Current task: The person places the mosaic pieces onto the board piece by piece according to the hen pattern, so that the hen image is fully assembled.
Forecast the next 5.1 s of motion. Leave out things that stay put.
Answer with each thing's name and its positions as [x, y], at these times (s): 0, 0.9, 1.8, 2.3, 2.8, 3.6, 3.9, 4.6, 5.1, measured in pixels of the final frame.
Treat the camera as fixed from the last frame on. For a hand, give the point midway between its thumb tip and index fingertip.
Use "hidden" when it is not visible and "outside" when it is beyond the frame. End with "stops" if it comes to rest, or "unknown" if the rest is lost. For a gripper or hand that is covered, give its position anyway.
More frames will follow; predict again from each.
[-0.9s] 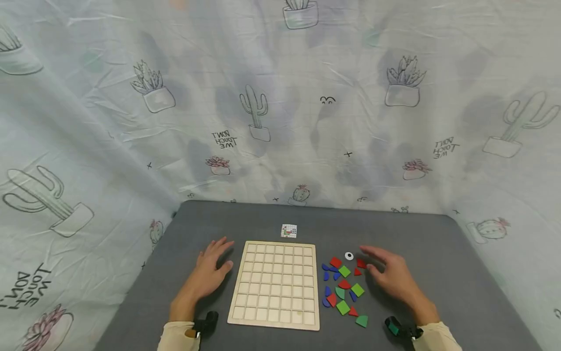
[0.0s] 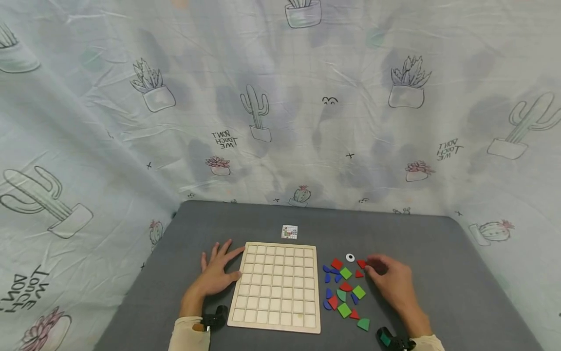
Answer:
red quarter-circle piece: [362, 264] [359, 261] [282, 253] [261, 255] [259, 258] stops
right hand: [367, 265] [359, 261] [280, 251] [259, 255] [256, 259] [255, 258] [256, 259] [310, 253] [350, 256]

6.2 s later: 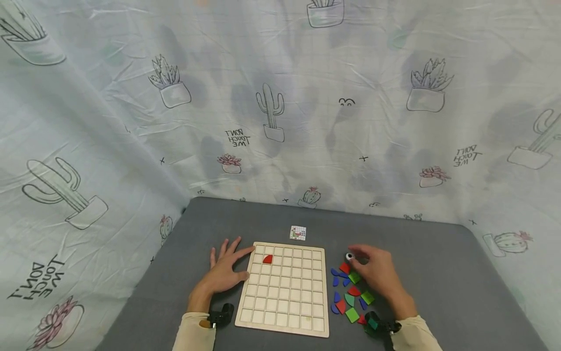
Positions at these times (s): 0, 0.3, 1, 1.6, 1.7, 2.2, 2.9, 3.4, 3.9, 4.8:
round white eye piece: [349, 256] [328, 256] [281, 264] [266, 267] stops
small red triangle piece: [368, 279] [368, 279] [368, 279] [368, 279] [368, 279] [368, 279] [368, 279] [368, 281] [369, 284] [352, 274]
right hand: [348, 257] [327, 257] [277, 265] [260, 269] [259, 270] [259, 270] [313, 267] [357, 276] [367, 284] [351, 273]

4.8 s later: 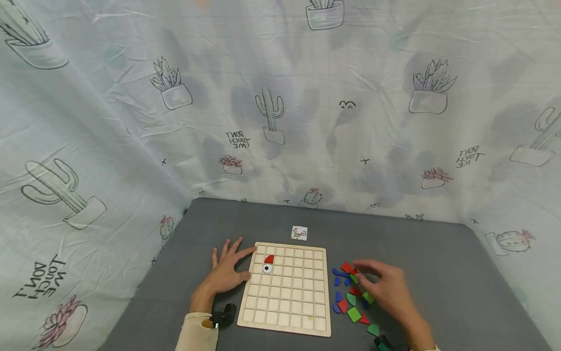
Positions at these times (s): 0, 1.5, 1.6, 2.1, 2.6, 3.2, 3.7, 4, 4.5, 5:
small red triangle piece: [354, 273] [266, 263] [263, 266] [260, 265] [259, 265] stops
right hand: [353, 272] [261, 266] [258, 267] [252, 267] [251, 268] [249, 269] [274, 268] [306, 272] [353, 282] [367, 295]

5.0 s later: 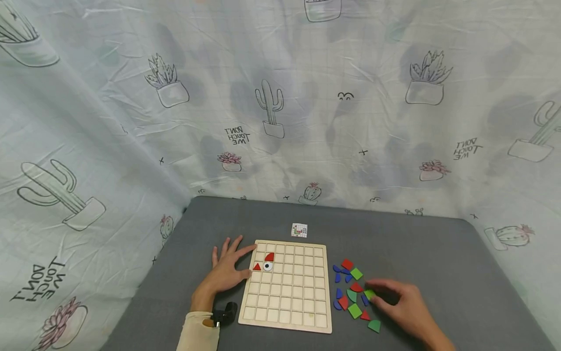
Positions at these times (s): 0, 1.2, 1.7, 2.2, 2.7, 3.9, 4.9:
light green square piece: [370, 293] [369, 288] [342, 284] [319, 277] [293, 272] [267, 277] [267, 277]
right hand: [367, 295] [370, 291] [342, 286] [318, 278] [292, 272] [262, 279] [263, 280]

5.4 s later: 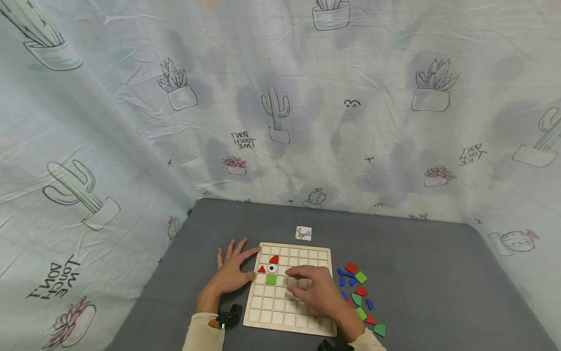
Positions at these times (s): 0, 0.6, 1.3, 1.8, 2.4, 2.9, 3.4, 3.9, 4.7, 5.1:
light green square piece: [361, 278] [361, 278] [361, 278] [361, 278] [367, 283] [378, 285] [353, 284] [322, 285] [283, 287] [272, 290]
right hand: [284, 284] [343, 274] [360, 276] [357, 278] [366, 285] [378, 286] [353, 286] [322, 286] [281, 288] [269, 290]

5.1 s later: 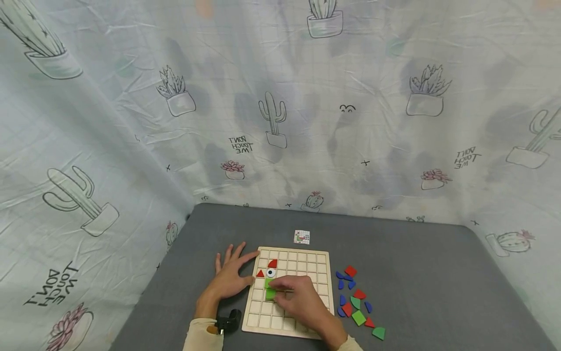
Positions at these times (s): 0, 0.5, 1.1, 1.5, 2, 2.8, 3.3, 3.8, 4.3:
green quarter-circle piece: [379, 332] [379, 332] [379, 332] [379, 332] [379, 332] [379, 332] [377, 335] [378, 334] [357, 317]
right hand: [268, 294] [264, 297] [263, 297] [271, 300] [321, 307] [383, 338] [368, 337] [374, 338] [354, 321]

